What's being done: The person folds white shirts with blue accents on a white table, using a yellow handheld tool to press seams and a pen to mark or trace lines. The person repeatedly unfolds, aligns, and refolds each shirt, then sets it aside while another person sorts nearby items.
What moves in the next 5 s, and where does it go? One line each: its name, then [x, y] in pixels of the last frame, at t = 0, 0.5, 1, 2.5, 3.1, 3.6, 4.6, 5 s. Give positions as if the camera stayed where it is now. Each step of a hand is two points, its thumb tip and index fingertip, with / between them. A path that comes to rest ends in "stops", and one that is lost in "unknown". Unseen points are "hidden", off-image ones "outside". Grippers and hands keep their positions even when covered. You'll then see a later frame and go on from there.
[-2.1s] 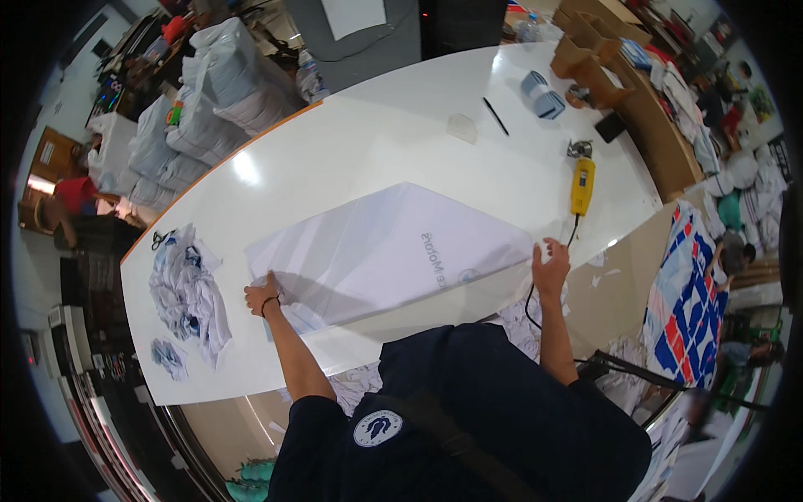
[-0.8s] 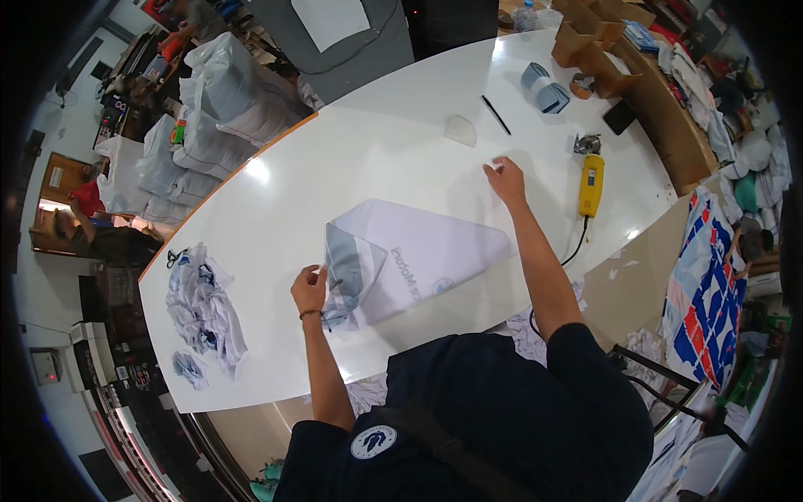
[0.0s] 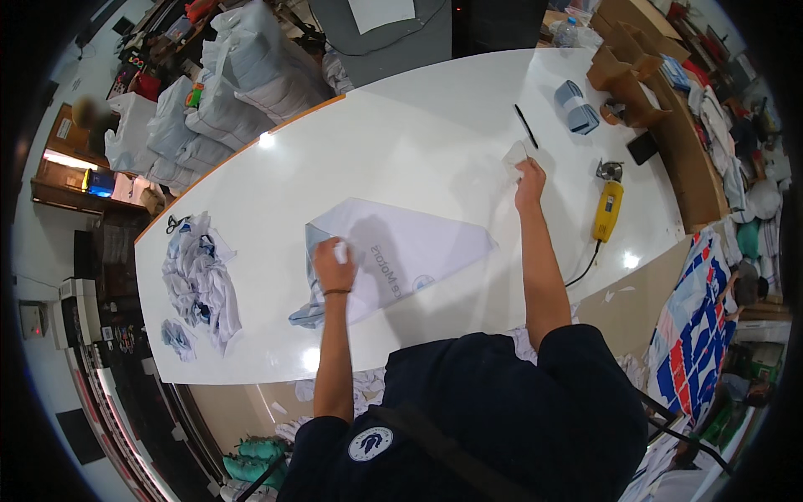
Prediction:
translucent curved template: [517, 158] [531, 268] [465, 271] [470, 241] [472, 241] [475, 239] [473, 244] [474, 248]
black pen: [527, 125] [527, 125] [527, 125] [527, 125] [527, 125] [527, 125] [507, 148] [462, 215]
left hand: [349, 249]/[341, 244] [492, 255]/[491, 243] [461, 261]/[465, 254] [452, 259]/[453, 247] [449, 259]/[455, 249] [469, 269]/[475, 258] [478, 278]/[479, 255] [488, 269]/[482, 249]
right hand: [519, 167]/[515, 162] [542, 271]/[538, 243] [482, 278]/[485, 270] [480, 250]/[490, 243] [482, 251]/[492, 243] [485, 249]/[494, 240] [516, 165]/[519, 161] [475, 232]/[476, 226]

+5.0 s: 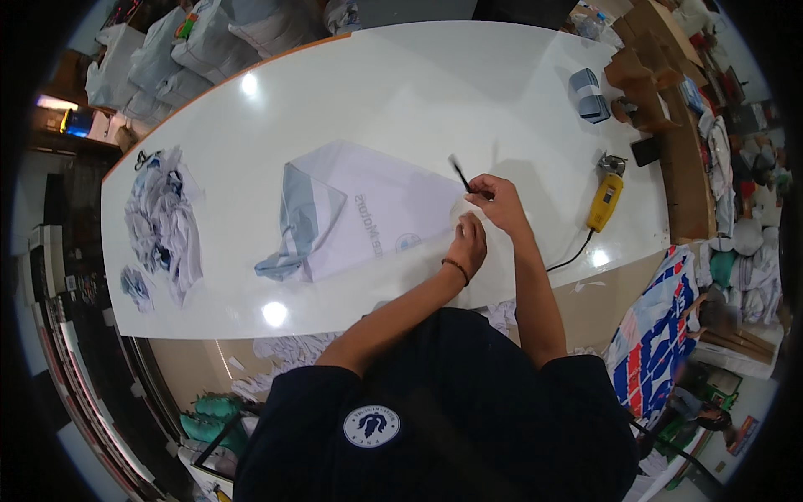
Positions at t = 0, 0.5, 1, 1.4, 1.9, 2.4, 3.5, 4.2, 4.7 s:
translucent curved template: [464, 213] [466, 210] [467, 207] [469, 204] [462, 207] [447, 149] [454, 147] stops
black pen: [462, 176] [458, 209] [463, 187] [509, 140] [521, 93] stops
yellow electric rotary cutter: [605, 197] [605, 197] [605, 197] [605, 197] [605, 197] [601, 196] [479, 297] [478, 276] [481, 268]
left hand: [475, 238]/[471, 216] [481, 244]/[481, 234] [479, 239]/[475, 218] [478, 236]/[475, 217] [471, 227]/[473, 213] [431, 136]/[435, 121] [250, 201]/[240, 210] stops
right hand: [470, 196]/[472, 190] [458, 223]/[458, 218] [459, 199]/[459, 195] [505, 161]/[509, 152] [543, 129]/[555, 123] [594, 196]/[597, 208] [461, 318]/[477, 301] [475, 275]/[477, 287] [478, 267]/[480, 281]

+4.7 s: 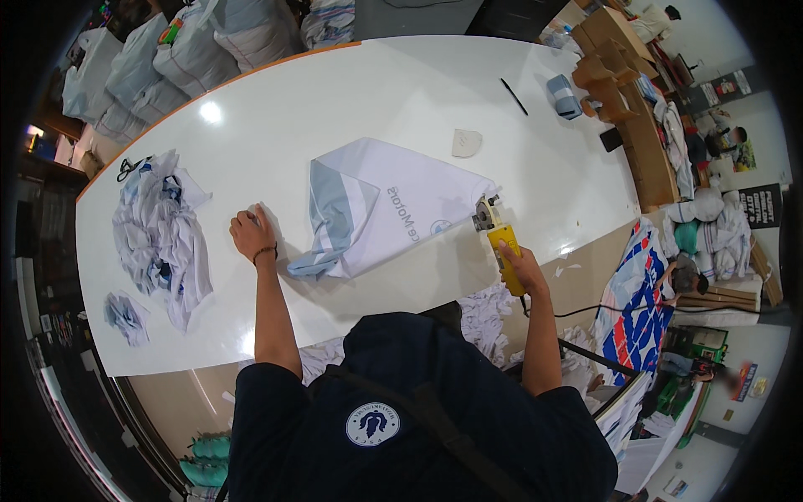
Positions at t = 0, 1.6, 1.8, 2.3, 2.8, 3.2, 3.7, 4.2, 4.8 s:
white shirt with blue accents: [384, 207] [384, 207] [384, 207] [384, 207] [384, 207] [384, 207] [384, 207] [384, 207] [353, 215]
yellow electric rotary cutter: [503, 245] [493, 232] [490, 227] [484, 222] [480, 215] [478, 213] [497, 207] [547, 202] [553, 188]
left hand: [258, 207]/[252, 219] [300, 222]/[271, 214] [300, 221]/[272, 212] [300, 221]/[272, 214] [298, 219]/[272, 215] [297, 219]/[271, 215] [294, 218]/[270, 215] [303, 212]/[286, 210] [297, 233]/[290, 227]
right hand: [502, 243]/[502, 258] [493, 229]/[493, 248] [492, 223]/[491, 244] [490, 218]/[486, 240] [491, 209]/[483, 231] [492, 202]/[481, 222] [520, 197]/[499, 208] [550, 200]/[539, 207] [553, 182]/[553, 196]

